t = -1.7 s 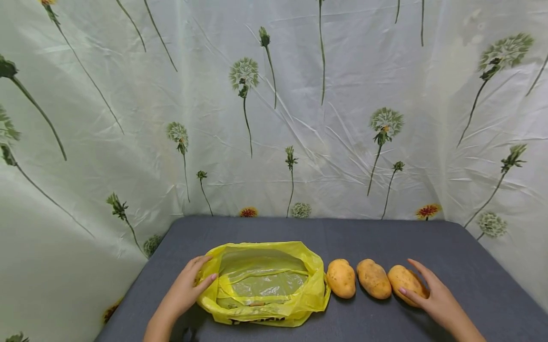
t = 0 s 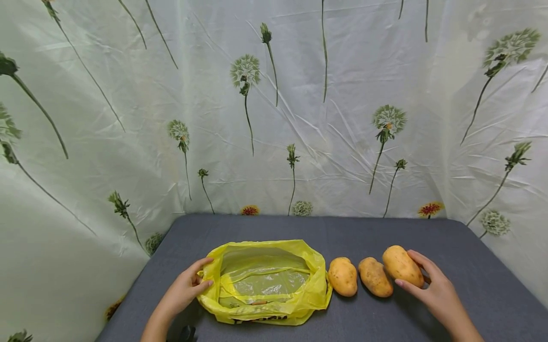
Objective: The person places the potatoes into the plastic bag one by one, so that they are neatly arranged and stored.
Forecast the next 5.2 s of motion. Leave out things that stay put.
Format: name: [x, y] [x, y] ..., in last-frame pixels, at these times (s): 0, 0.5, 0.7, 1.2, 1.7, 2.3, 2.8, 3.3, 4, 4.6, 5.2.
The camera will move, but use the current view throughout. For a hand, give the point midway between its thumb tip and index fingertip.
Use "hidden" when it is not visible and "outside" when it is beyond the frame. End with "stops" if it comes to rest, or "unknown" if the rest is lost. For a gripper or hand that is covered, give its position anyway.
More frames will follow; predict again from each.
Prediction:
yellow potato: [402, 267] [375, 252] [357, 248] [314, 247] [276, 253] [247, 266] [243, 275] [241, 279] [239, 284] stops
right hand: [402, 266] [374, 254] [357, 250] [313, 248] [274, 254] [243, 266] [237, 276] [235, 279] [238, 271] [258, 261] [290, 253]

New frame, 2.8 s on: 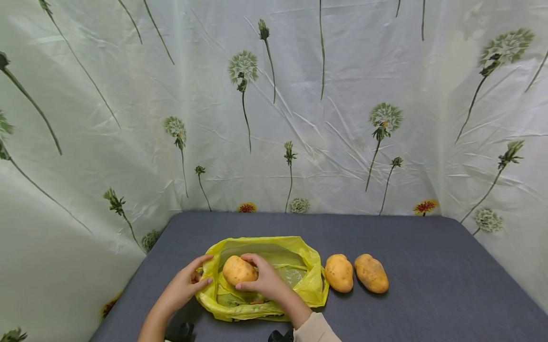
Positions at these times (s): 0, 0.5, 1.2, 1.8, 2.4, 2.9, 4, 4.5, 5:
right hand: [234, 273] [232, 277] [235, 268] [255, 259] [287, 250] [318, 251] [361, 260] [369, 264] [369, 268]

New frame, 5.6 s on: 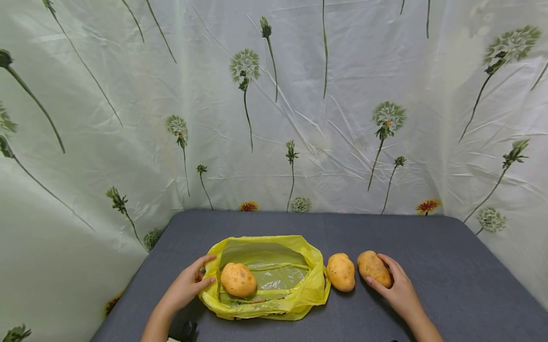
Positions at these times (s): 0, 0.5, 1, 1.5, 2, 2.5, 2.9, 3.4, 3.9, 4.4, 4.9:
brownish yellow potato: [375, 270] [375, 264] [364, 257] [338, 250] [309, 247] [282, 252] [270, 259] [265, 266] [264, 271] stops
right hand: [371, 268] [373, 263] [364, 257] [338, 251] [307, 248] [277, 252] [263, 259] [257, 266] [259, 268] [261, 262] [280, 252]

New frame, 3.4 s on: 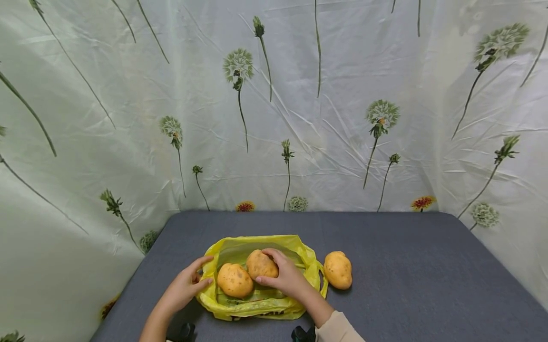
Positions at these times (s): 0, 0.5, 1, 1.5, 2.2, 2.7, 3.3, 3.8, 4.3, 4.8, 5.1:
yellow potato: [337, 270] [337, 270] [337, 270] [337, 270] [337, 270] [337, 270] [337, 270] [338, 269] [339, 265] [334, 257] [325, 250]
right hand: [255, 266] [256, 268] [258, 262] [276, 252] [313, 250] [326, 254] [334, 262] [334, 266] [334, 264] [331, 257] [322, 251]

